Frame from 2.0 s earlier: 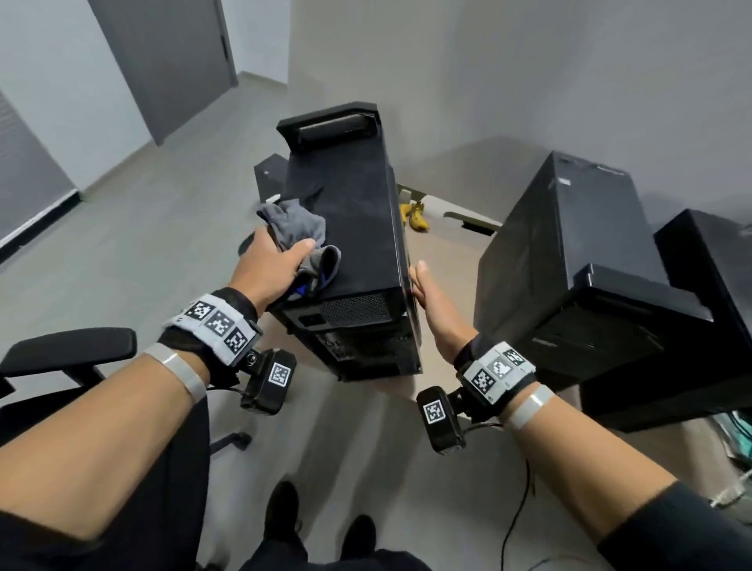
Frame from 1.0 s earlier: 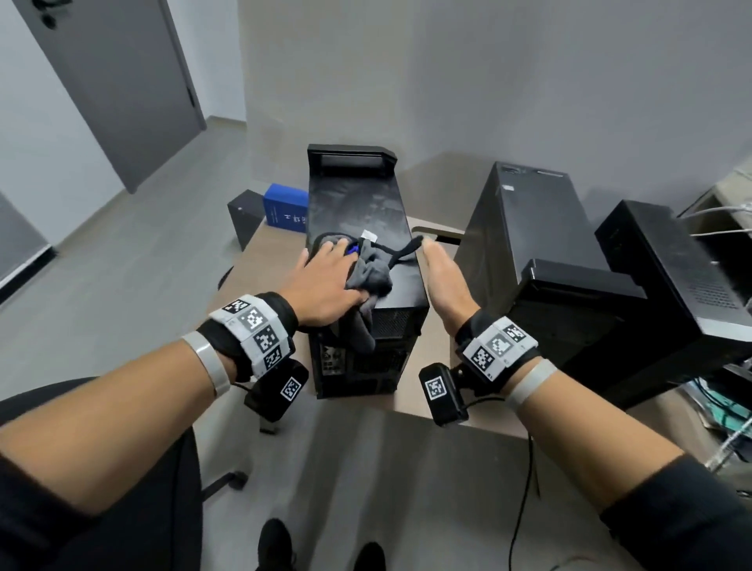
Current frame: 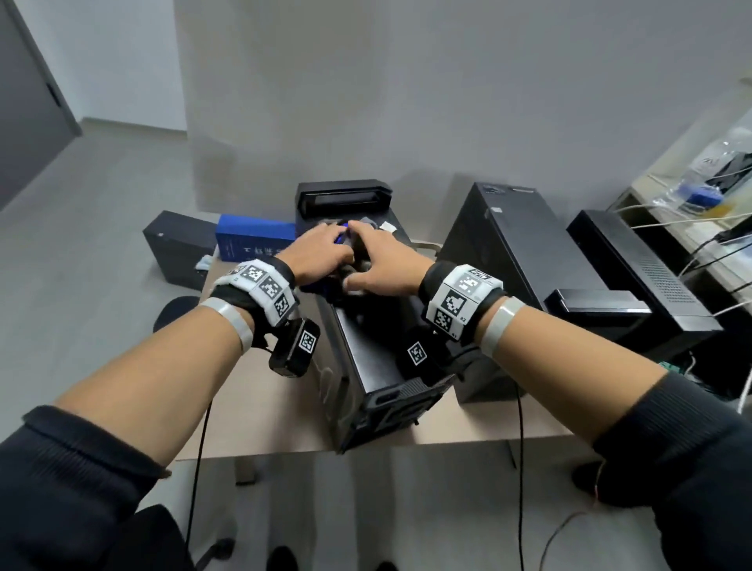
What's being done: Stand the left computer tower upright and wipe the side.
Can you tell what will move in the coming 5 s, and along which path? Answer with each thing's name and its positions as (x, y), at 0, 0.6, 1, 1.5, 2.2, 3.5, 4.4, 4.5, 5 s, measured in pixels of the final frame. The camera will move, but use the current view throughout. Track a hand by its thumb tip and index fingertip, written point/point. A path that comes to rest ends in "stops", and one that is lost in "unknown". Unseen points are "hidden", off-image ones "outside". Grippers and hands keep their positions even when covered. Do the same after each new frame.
black computer tower with raised handle: (370, 324) (368, 313) (365, 302) (364, 314) (303, 358) (317, 343) (317, 339) (317, 342) (322, 345)
grey and blue cloth: (348, 253) (403, 303) (427, 304) (431, 324) (423, 383) (311, 368) (272, 411) (283, 382) (262, 392)
left hand: (357, 254)/(356, 249) (301, 383)/(308, 383) (336, 434)/(350, 431) (326, 430)/(338, 437) (226, 439)/(214, 452) (202, 391)/(236, 401) (192, 360)/(254, 375) (190, 361)/(254, 379) (188, 335)/(244, 355)
right hand: (338, 283)/(349, 239) (403, 321)/(414, 295) (430, 318)/(432, 294) (433, 336)/(438, 321) (414, 389)/(405, 389) (301, 396)/(307, 356) (283, 440)/(254, 406) (287, 404)/(263, 373) (272, 418)/(245, 388)

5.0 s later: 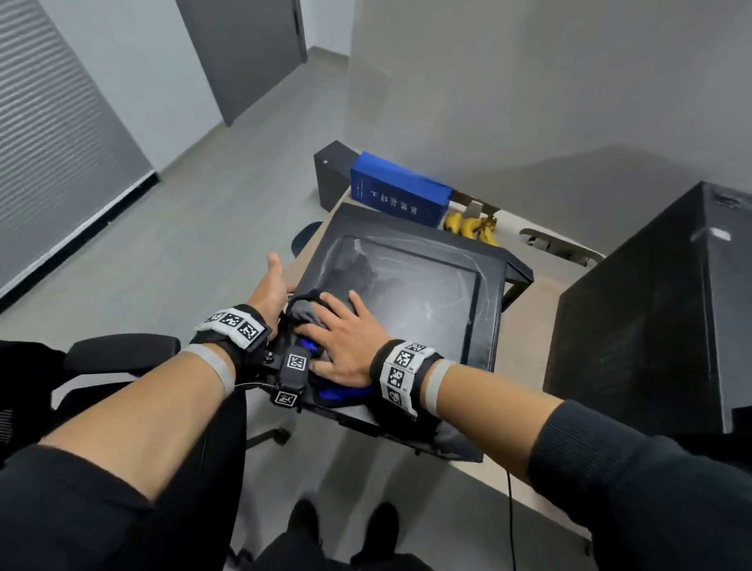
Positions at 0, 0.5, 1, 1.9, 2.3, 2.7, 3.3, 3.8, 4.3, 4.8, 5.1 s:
black computer tower with raised handle: (402, 316) (383, 329) (382, 320) (388, 318) (392, 323) (392, 324) (394, 332) (395, 329) (395, 333) (402, 326) (401, 317)
grey and blue cloth: (315, 336) (343, 257) (415, 257) (470, 308) (473, 301) (476, 294) (467, 408) (344, 383) (474, 424) (504, 281) (498, 258)
left hand: (275, 256)/(319, 294) (302, 217)/(334, 251) (349, 215)/(330, 234) (375, 256)/(333, 235) (376, 255)/(334, 235) (381, 253)/(342, 222) (345, 324)/(276, 303) (345, 326)/(284, 310) (347, 325)/(286, 294) (381, 295)/(319, 250) (381, 292)/(315, 252)
right hand: (311, 364)/(303, 325) (330, 278)/(334, 243) (391, 276)/(417, 248) (451, 315)/(482, 286) (451, 311)/(482, 280) (452, 298)/(486, 273) (439, 432)/(471, 382) (327, 430)/(329, 379) (462, 416)/(502, 388) (475, 283)/(506, 266) (473, 259)/(503, 248)

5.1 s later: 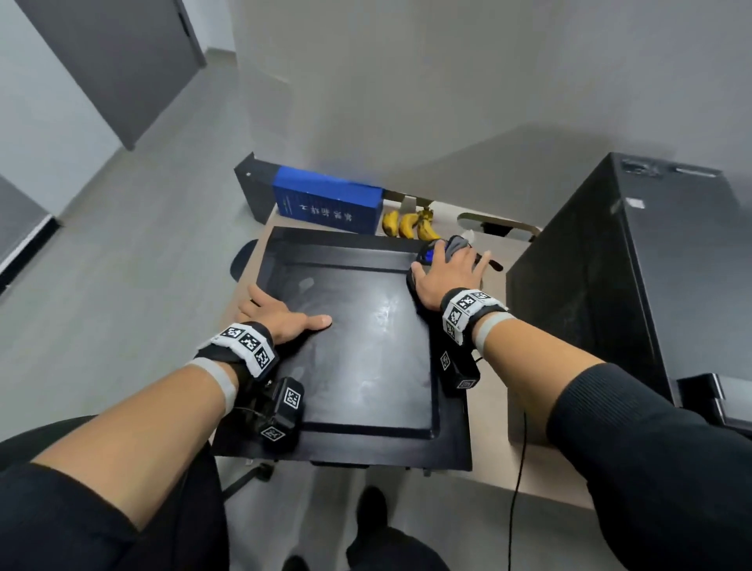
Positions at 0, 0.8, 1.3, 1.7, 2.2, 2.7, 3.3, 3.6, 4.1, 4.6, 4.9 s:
black computer tower with raised handle: (355, 344) (349, 343) (351, 354) (346, 348) (346, 355) (339, 394) (361, 445) (354, 403) (351, 351) (341, 340) (338, 349)
grey and blue cloth: (441, 257) (367, 276) (293, 256) (395, 281) (334, 380) (333, 432) outside (269, 512) (274, 383) (231, 319) (206, 375)
left hand: (329, 319)/(248, 290) (327, 326)/(247, 293) (324, 327)/(243, 290) (304, 290)/(253, 286) (265, 348)/(261, 340) (284, 406)/(267, 377) (406, 525)/(406, 509) (261, 468)/(259, 452) (293, 405)/(268, 360) (241, 334)/(221, 322) (220, 386)/(202, 373)
right hand: (417, 263)/(444, 244) (359, 298)/(367, 270) (288, 273)/(281, 246) (379, 291)/(390, 259) (316, 417)/(323, 369) (335, 485)/(321, 429) (402, 505)/(355, 522) (455, 468)/(425, 491) (478, 413)/(486, 414) (459, 409)/(452, 409) (457, 409)/(453, 407)

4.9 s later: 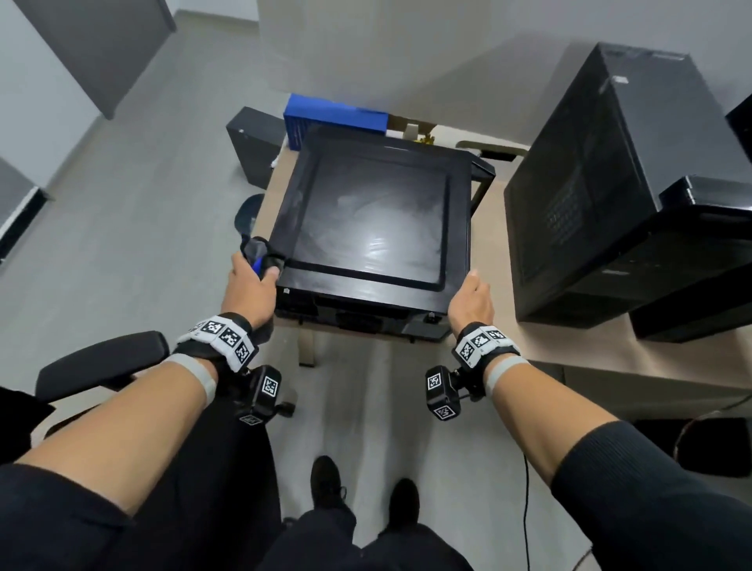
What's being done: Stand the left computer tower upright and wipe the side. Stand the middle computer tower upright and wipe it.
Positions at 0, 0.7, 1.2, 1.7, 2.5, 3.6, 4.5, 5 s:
black computer tower with raised handle: (374, 230) (366, 227) (363, 214) (360, 192) (329, 180) (258, 193) stops
black computer tower with vented side: (623, 188) (623, 188) (623, 188) (623, 188) (623, 188) (596, 194) (502, 235) (502, 236)
grey and blue cloth: (259, 261) (252, 269) (241, 290) (246, 285) (203, 217) (434, 326) (516, 210) (639, 149)
left hand: (273, 268)/(254, 262) (265, 244)/(265, 264) (247, 263)/(261, 269) (255, 275)/(253, 285) (229, 219)/(247, 222) (426, 288)/(424, 294) (535, 197)/(509, 193) (669, 153)/(634, 127)
right hand: (478, 272)/(472, 282) (459, 264)/(437, 273) (443, 208)/(454, 224) (333, 146)/(374, 130) (186, 192)/(222, 139) (704, 162)/(703, 203) (703, 250)/(705, 268) (718, 218)/(701, 236)

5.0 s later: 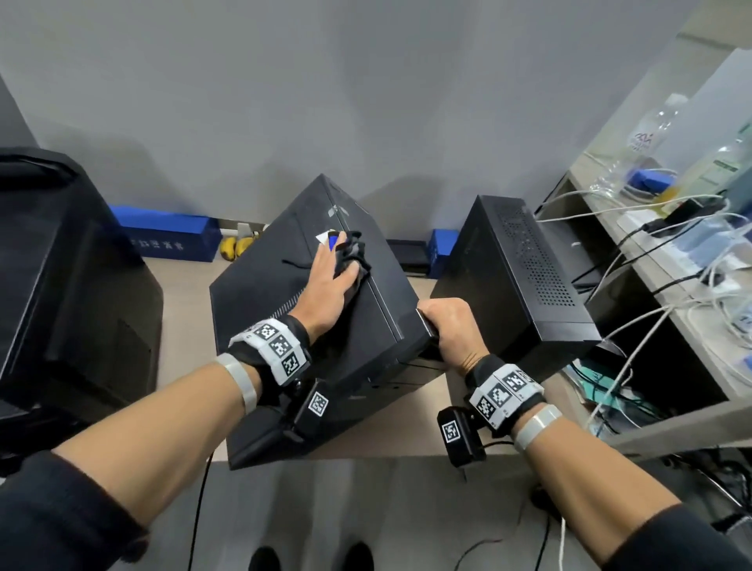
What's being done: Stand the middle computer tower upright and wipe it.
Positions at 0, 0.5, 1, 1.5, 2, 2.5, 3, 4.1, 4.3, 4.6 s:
black computer tower with raised handle: (68, 300) (68, 300) (68, 300) (68, 300) (68, 300) (68, 300) (68, 300) (56, 304) (63, 300) (85, 276)
black computer tower with vented side: (327, 324) (315, 322) (315, 319) (320, 311) (307, 316) (289, 311) (290, 291) (256, 297) (254, 297) (237, 293)
grey and blue cloth: (347, 257) (346, 256) (314, 205) (346, 250) (306, 333) (245, 365) (224, 271) outside outside outside
left hand: (360, 261)/(349, 237) (358, 264)/(340, 237) (321, 208)/(320, 207) (356, 254)/(348, 228) (321, 351)/(302, 306) (252, 345)/(256, 344) (225, 251)/(255, 260) outside outside outside
right hand: (416, 314)/(418, 328) (414, 321)/(420, 338) (418, 306)/(423, 326) (414, 320)/(419, 337) (402, 320)/(408, 339) (335, 308)/(353, 333) (268, 272)/(278, 280) (266, 283)/(283, 306) (233, 277)/(257, 302) (202, 278)/(228, 301)

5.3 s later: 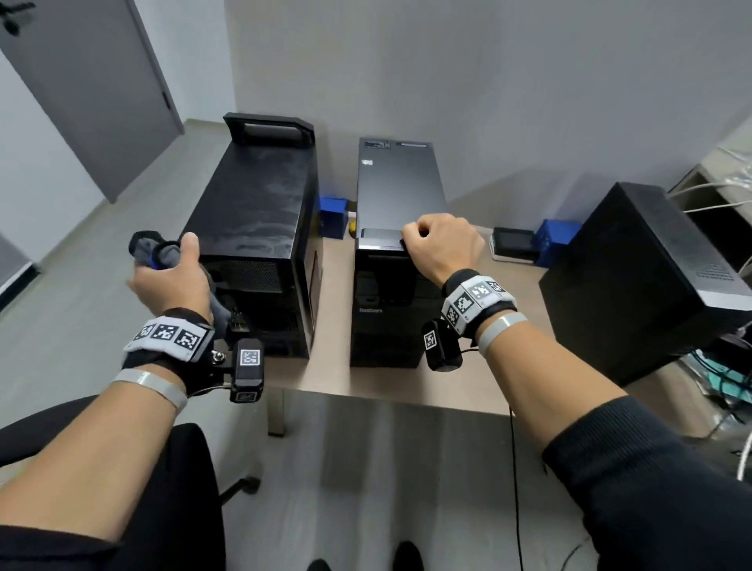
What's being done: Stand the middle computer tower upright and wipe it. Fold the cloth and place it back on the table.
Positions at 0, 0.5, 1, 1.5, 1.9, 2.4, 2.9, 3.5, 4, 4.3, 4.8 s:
black computer tower with raised handle: (261, 235) (295, 240) (295, 240) (295, 240) (295, 240) (295, 240) (295, 240) (295, 240) (295, 240) (295, 240) hidden
black computer tower with vented side: (397, 251) (373, 251) stops
grey and blue cloth: (159, 253) (513, 352) (657, 420) (613, 400) (625, 395) (611, 359) (603, 381) (581, 350) (562, 375) (582, 395) (672, 447)
left hand: (186, 228)/(162, 244) (506, 295)/(533, 320) (603, 356)/(610, 374) (606, 371)/(597, 374) (667, 378)/(662, 368) (596, 381)/(545, 352) (592, 350)/(576, 356) (528, 350)/(525, 303) (514, 355)/(503, 338) (524, 396)/(519, 377) (639, 410)/(651, 429)
right hand: (414, 225)/(424, 245) (558, 318)/(545, 333) (673, 377)/(680, 391) (652, 366)/(672, 370) (640, 345)/(625, 352) (671, 312)/(621, 319) (630, 327)/(610, 351) (650, 305)/(620, 312) (625, 384)/(603, 354) (638, 383)/(636, 382) (691, 419)/(691, 433)

